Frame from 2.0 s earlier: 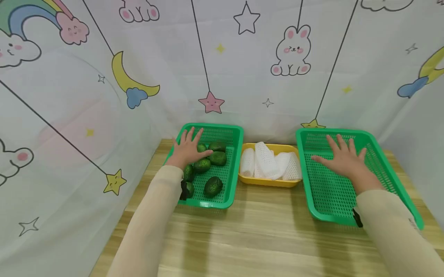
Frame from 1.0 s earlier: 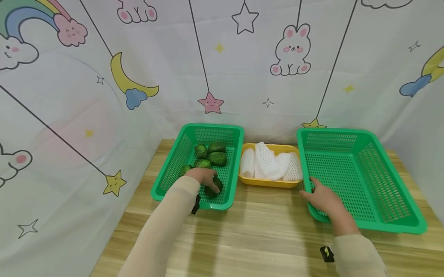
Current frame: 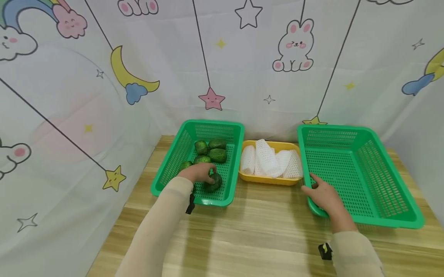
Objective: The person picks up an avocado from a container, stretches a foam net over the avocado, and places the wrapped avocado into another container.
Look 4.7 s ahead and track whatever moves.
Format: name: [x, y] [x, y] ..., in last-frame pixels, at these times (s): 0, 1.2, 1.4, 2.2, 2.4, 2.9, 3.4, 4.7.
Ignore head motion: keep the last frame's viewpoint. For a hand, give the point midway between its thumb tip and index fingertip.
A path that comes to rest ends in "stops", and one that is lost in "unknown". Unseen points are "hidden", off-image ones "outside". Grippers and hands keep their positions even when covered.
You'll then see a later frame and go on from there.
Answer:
small green avocado: [213, 182] [214, 168] [215, 164] [229, 166] [237, 167] [256, 176] [265, 182] [271, 197]
left hand: [213, 178] [212, 167] [213, 164] [228, 164] [235, 165] [254, 174] [262, 180] [267, 195]

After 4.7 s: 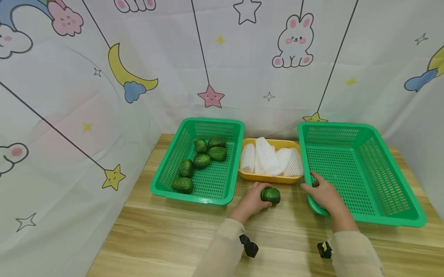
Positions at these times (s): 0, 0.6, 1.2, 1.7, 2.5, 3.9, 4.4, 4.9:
white foam net: [266, 155] [266, 155] [266, 155] [266, 155] [266, 155] [260, 172] [261, 174] [249, 167]
left hand: [267, 194] [267, 192] [264, 189] [233, 179] [235, 174] [251, 171] stops
right hand: [300, 176] [300, 176] [300, 176] [300, 176] [294, 157] [263, 164] [262, 172] [265, 180]

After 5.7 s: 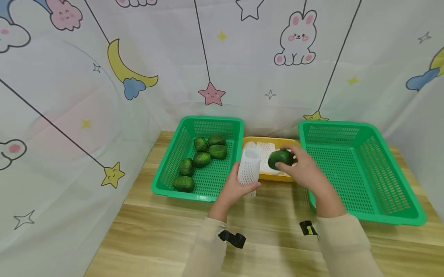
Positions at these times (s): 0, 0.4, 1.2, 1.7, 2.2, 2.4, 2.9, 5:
small green avocado: [280, 159] [260, 144] [256, 155] [251, 165] [247, 168] [249, 169] [246, 169] hidden
left hand: [249, 170] [250, 171] [249, 172] [248, 170] [247, 169] [248, 170] [245, 168] [236, 171]
right hand: [271, 157] [261, 140] [253, 150] [249, 156] [249, 158] [249, 157] [243, 160] unknown

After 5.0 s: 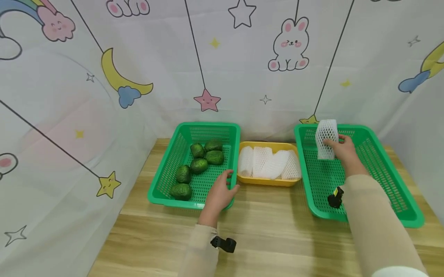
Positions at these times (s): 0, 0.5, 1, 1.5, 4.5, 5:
large green avocado: [181, 192] [181, 192] [181, 192] [181, 192] [181, 192] [183, 183]

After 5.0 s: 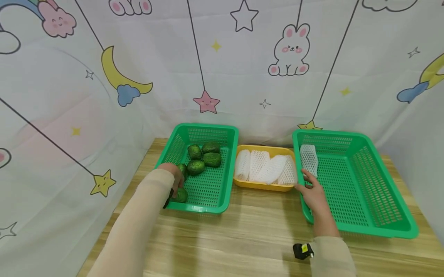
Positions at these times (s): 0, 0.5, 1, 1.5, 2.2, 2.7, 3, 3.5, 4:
large green avocado: [179, 184] [181, 176] [202, 169] [218, 175] [254, 184] [263, 198] [265, 201] stops

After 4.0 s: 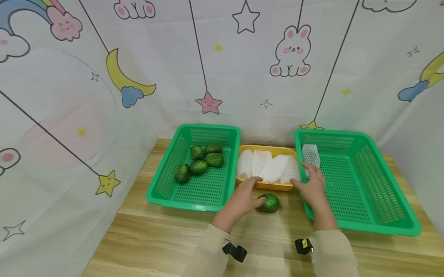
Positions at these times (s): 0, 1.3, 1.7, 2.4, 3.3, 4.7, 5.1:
large green avocado: [268, 203] [268, 203] [268, 203] [266, 203] [267, 153] [248, 175] [246, 174]
white foam net: [245, 163] [256, 172] [259, 178] [245, 171] [252, 176] [246, 179] [245, 178]
left hand: [258, 187] [247, 174] [239, 174] [247, 174] [251, 179] [247, 176] [247, 174]

